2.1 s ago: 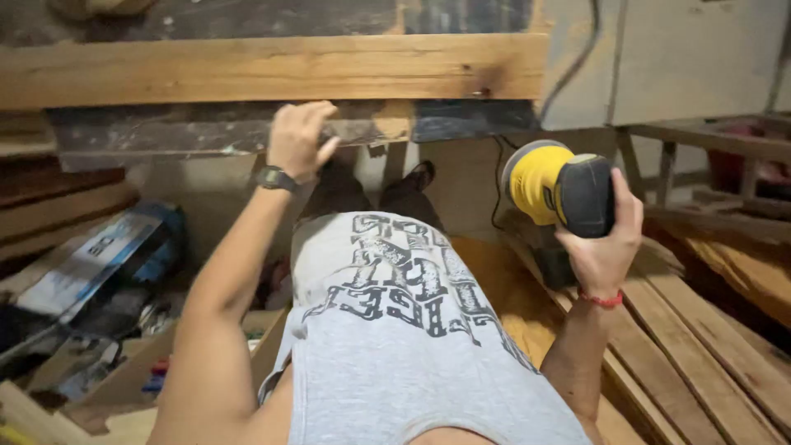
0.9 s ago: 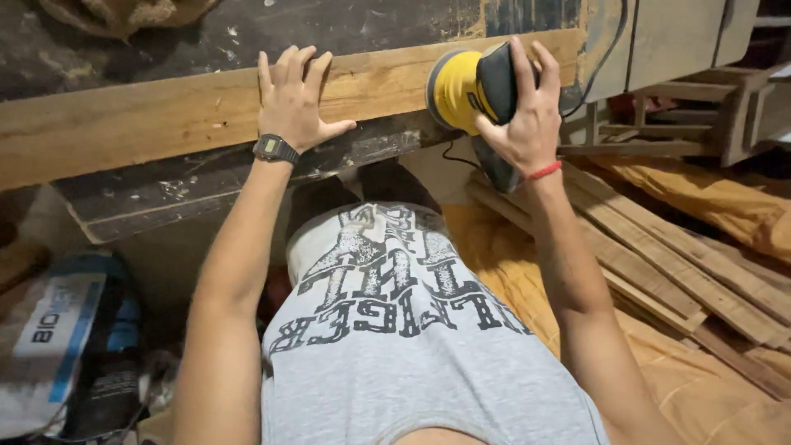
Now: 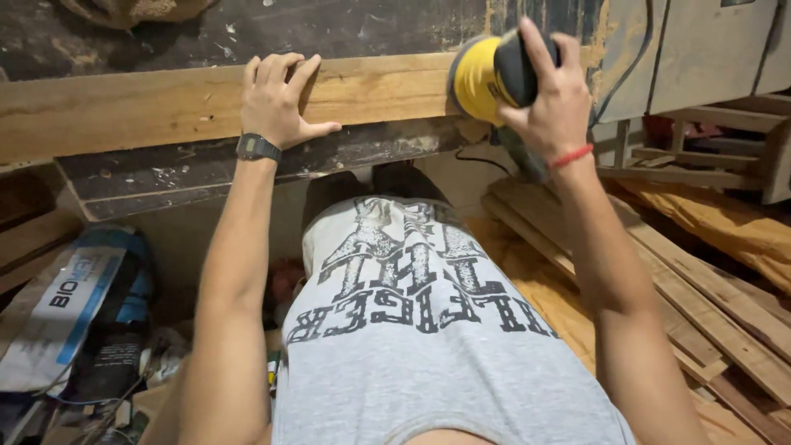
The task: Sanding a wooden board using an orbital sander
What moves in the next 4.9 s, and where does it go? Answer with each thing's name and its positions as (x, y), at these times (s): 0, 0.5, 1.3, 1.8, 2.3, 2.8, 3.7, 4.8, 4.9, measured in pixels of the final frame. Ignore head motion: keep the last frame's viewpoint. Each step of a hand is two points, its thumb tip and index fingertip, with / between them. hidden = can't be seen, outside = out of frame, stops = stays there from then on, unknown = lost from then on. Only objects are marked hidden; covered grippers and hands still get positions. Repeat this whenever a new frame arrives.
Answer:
yellow and black orbital sander: (501, 75) (478, 58) (388, 93) (359, 89) (341, 82) (349, 83) (481, 71) (424, 67) (442, 72)
left hand: (339, 127)/(314, 60) (340, 127)/(313, 59) (336, 129)/(310, 58) (334, 141)/(307, 56) stops
right hand: (506, 100)/(527, 25) (477, 87)/(496, 11) (394, 124)/(383, 52) (368, 121)/(347, 47) (335, 110)/(321, 40) (351, 117)/(327, 40) (477, 100)/(504, 36) (413, 98)/(418, 18) (438, 104)/(446, 25)

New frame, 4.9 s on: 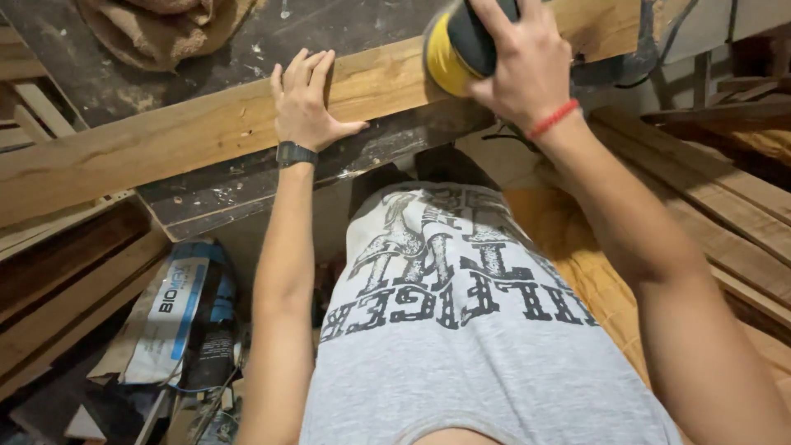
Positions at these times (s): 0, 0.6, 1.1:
yellow and black orbital sander: (470, 46) (431, 76) (463, 62)
right hand: (470, 81)/outside (427, 109)/(413, 28) (445, 94)/(450, 11)

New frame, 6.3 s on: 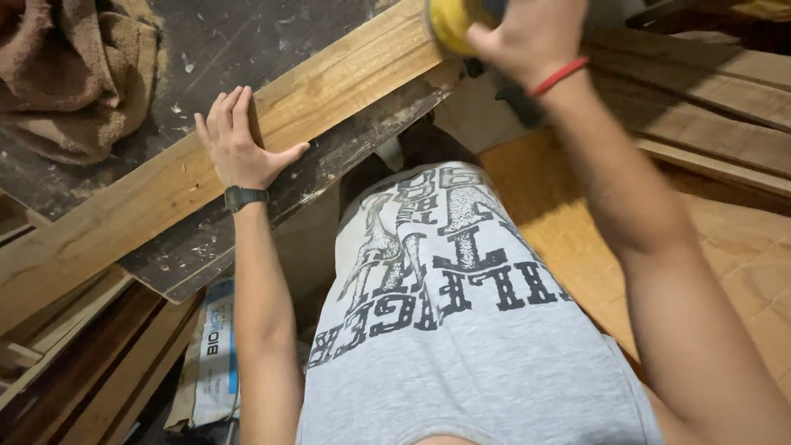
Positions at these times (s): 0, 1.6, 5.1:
yellow and black orbital sander: hidden (490, 29) (393, 63)
left hand: (308, 140)/(246, 91) (307, 144)/(247, 91) (244, 117)/(236, 83)

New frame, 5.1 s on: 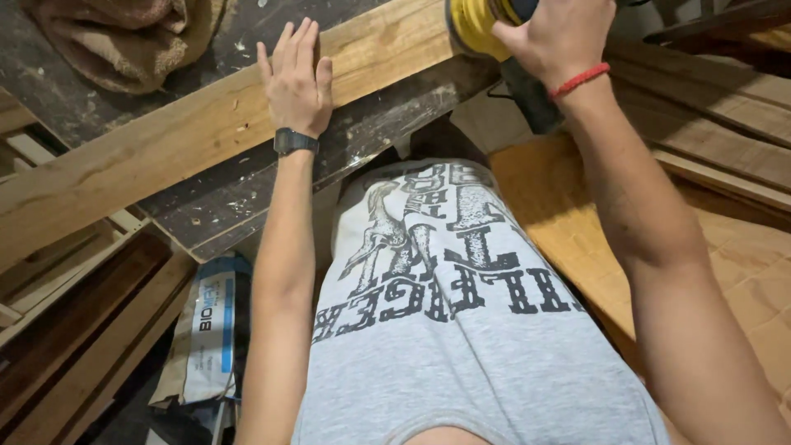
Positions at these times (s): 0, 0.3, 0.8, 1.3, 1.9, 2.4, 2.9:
yellow and black orbital sander: (489, 22) (418, 75) (497, 30) (582, 0) (487, 21) outside outside
left hand: (326, 60)/(316, 25) (328, 59)/(317, 24) (331, 58)/(319, 23) (337, 59)/(320, 25) (382, 96)/(340, 22) (447, 68)/outside (443, 66)/outside
right hand: (501, 25)/outside (417, 121)/(406, 37) (483, 67)/outside (595, 10)/outside (475, 58)/outside (617, 7)/outside outside

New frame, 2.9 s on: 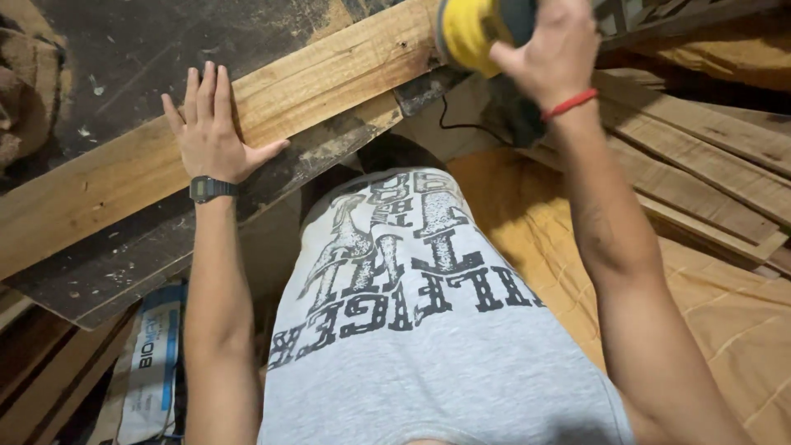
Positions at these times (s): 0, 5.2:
yellow and black orbital sander: (488, 30) (192, 104)
left hand: (291, 140)/(223, 69) (162, 156)/(125, 105)
right hand: (499, 43)/outside (202, 115)/(189, 82)

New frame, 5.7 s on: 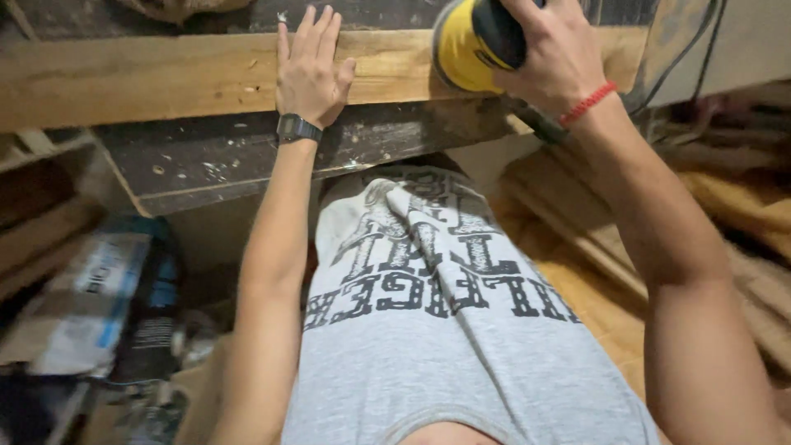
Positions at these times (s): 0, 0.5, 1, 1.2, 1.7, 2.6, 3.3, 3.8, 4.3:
yellow and black orbital sander: (482, 41) (449, 45) (445, 42) (440, 43) (413, 48) (432, 40) (453, 60) (465, 75) (478, 87)
right hand: (502, 68)/outside (475, 73)/outside (474, 72)/outside (468, 71)/outside (441, 76)/outside (454, 63)/(446, 8) (454, 100)/(462, 20) (451, 116)/(470, 33) (457, 117)/(479, 52)

